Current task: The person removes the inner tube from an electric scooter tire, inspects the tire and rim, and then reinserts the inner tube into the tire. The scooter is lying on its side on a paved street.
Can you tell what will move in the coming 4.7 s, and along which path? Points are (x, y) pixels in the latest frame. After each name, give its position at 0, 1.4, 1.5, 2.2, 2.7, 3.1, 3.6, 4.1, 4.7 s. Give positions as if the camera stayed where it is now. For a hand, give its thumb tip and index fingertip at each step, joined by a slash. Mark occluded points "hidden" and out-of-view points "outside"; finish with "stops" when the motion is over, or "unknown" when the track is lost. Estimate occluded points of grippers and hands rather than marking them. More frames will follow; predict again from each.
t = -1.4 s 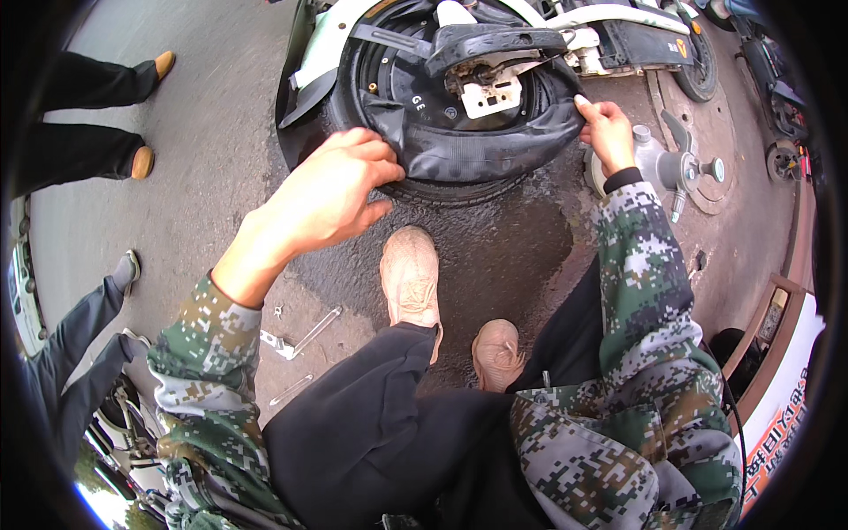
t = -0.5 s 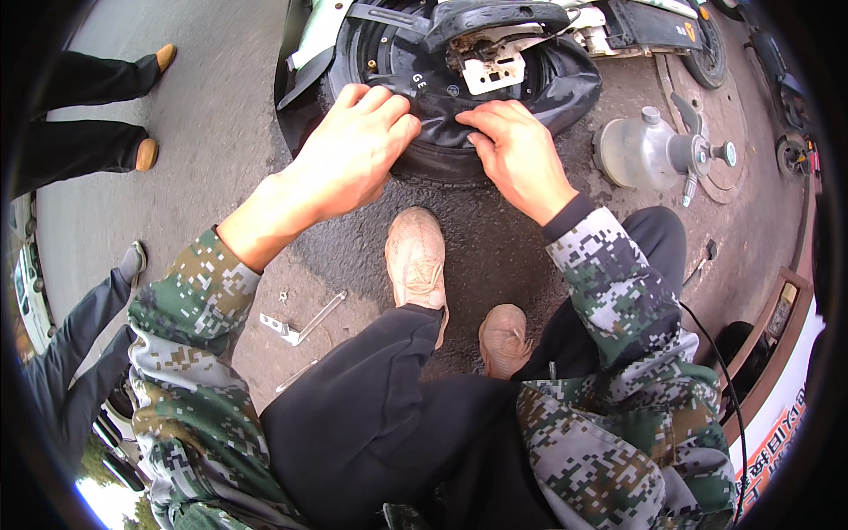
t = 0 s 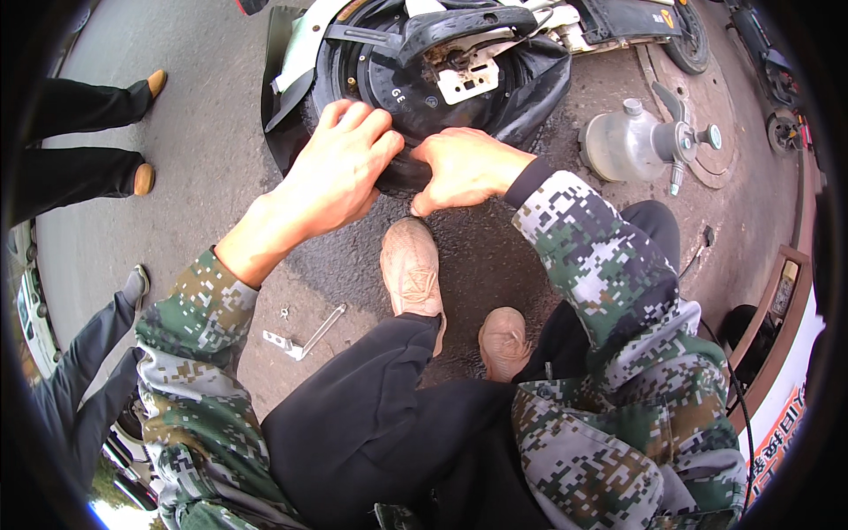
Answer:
black rubber inner tube: (527, 109) (525, 108) (526, 108) (531, 81) (494, 143) (466, 158) (490, 151) (476, 156) (476, 156)
left hand: (367, 181)/(393, 143) (377, 196)/(401, 156) (377, 196)/(403, 157) (363, 180)/(340, 190) (317, 126)/(337, 131) (328, 137)/(345, 145) (340, 141)/(348, 144) (364, 161)/(364, 184) (357, 153)/(360, 178)
right hand: (424, 210)/(434, 179) (423, 198)/(424, 162) (430, 203)/(428, 161) (475, 155)/(468, 133) (492, 186)/(495, 167) (491, 140)/(505, 133) (515, 93)/(525, 100) (540, 24)/(532, 17) outside

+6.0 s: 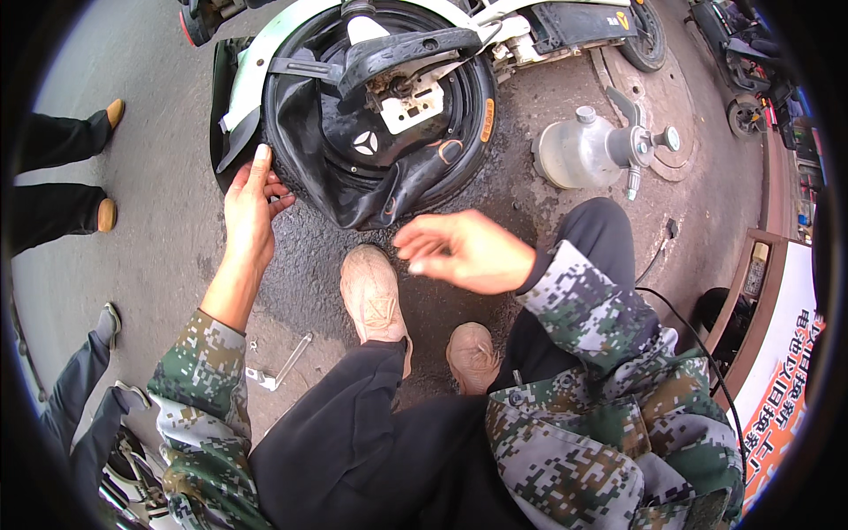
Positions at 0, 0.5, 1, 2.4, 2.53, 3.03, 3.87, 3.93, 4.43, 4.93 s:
black rubber inner tube: (351, 196) (357, 147) (350, 136) (340, 117) (342, 118) (332, 119) (330, 123) (330, 121) (317, 121) (340, 144)
left hand: (267, 152)/(276, 176) (367, 200)/(365, 184) (380, 222)/(384, 179) (392, 218)/(402, 170) (387, 213)/(388, 184) (388, 225)/(378, 193) (378, 224)/(371, 208) (376, 226)/(369, 209) (368, 215)/(363, 198) (378, 238)/(364, 209)
right hand: (418, 260)/(407, 241) (447, 153)/(450, 131) (441, 144)/(454, 131) (438, 218)/(425, 191) (439, 210)/(425, 187) (471, 192)/(468, 167) (443, 199)/(439, 181) (453, 159)/(444, 148) (455, 149)/(485, 145) (484, 104)/(514, 107)

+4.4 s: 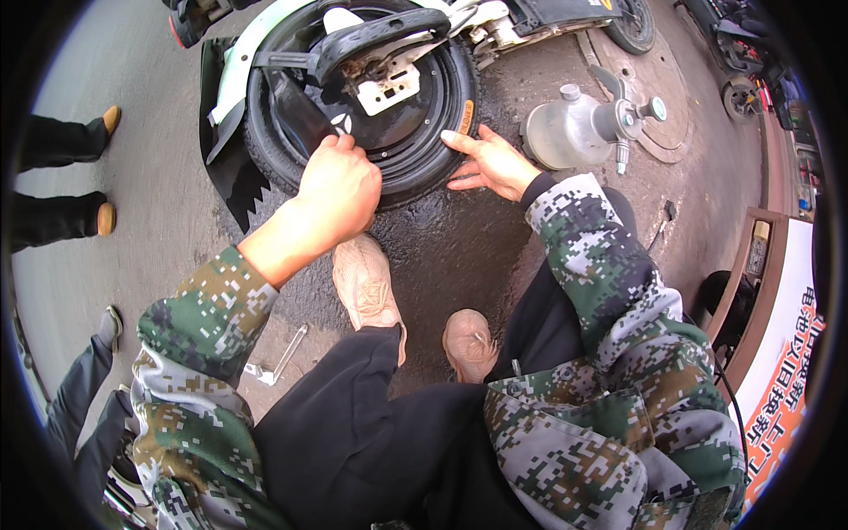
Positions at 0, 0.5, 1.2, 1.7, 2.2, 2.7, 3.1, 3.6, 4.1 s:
black rubber inner tube: (302, 113) (323, 132) (390, 157) (391, 141) (398, 146) (391, 139) (381, 145) (389, 150) (373, 146)
left hand: (357, 204)/(351, 187) (365, 225)/(350, 196) (340, 203)/(333, 163) (333, 199)/(329, 145) (337, 202)/(331, 144) (336, 214)/(323, 153) (339, 212)/(330, 151) (341, 202)/(344, 133) (323, 156)/(326, 139)
right hand: (444, 135)/(477, 131) (471, 88)/(504, 92) (470, 107)/(476, 79) (447, 125)/(458, 112) (427, 192)/(432, 169) (405, 197)/(399, 161) (390, 195)/(402, 139) (431, 178)/(422, 128) (396, 211)/(387, 161)

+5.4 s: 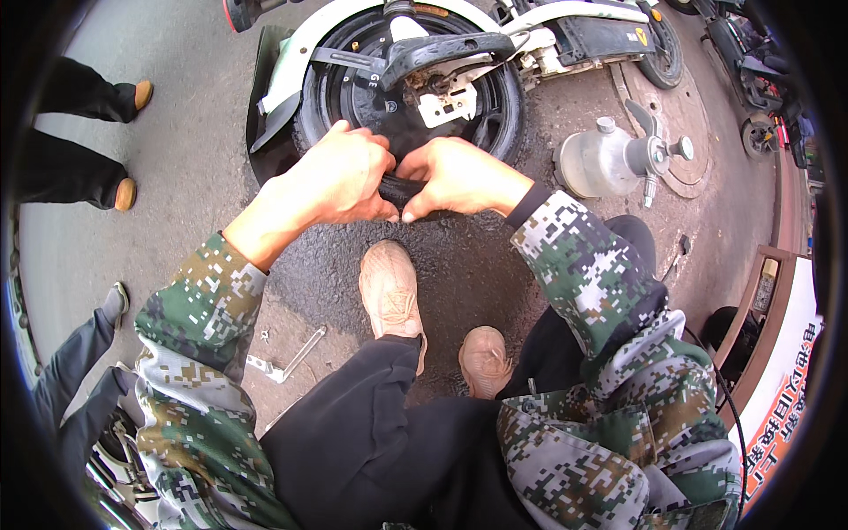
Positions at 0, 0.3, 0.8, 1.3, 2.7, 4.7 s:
black rubber inner tube: (413, 132) (408, 144) (457, 162) (456, 156) (454, 161) hidden
left hand: (385, 219)/(375, 177) (378, 217)/(370, 182) (380, 213)/(383, 170) (418, 225)/(414, 180) (427, 219)/(424, 181) (368, 190)/(353, 182)
right hand: (411, 220)/(408, 184) (404, 236)/(409, 199) (487, 159)/(467, 130) (492, 160)/(474, 126) (502, 201)/(487, 163) (499, 100)/(507, 91)

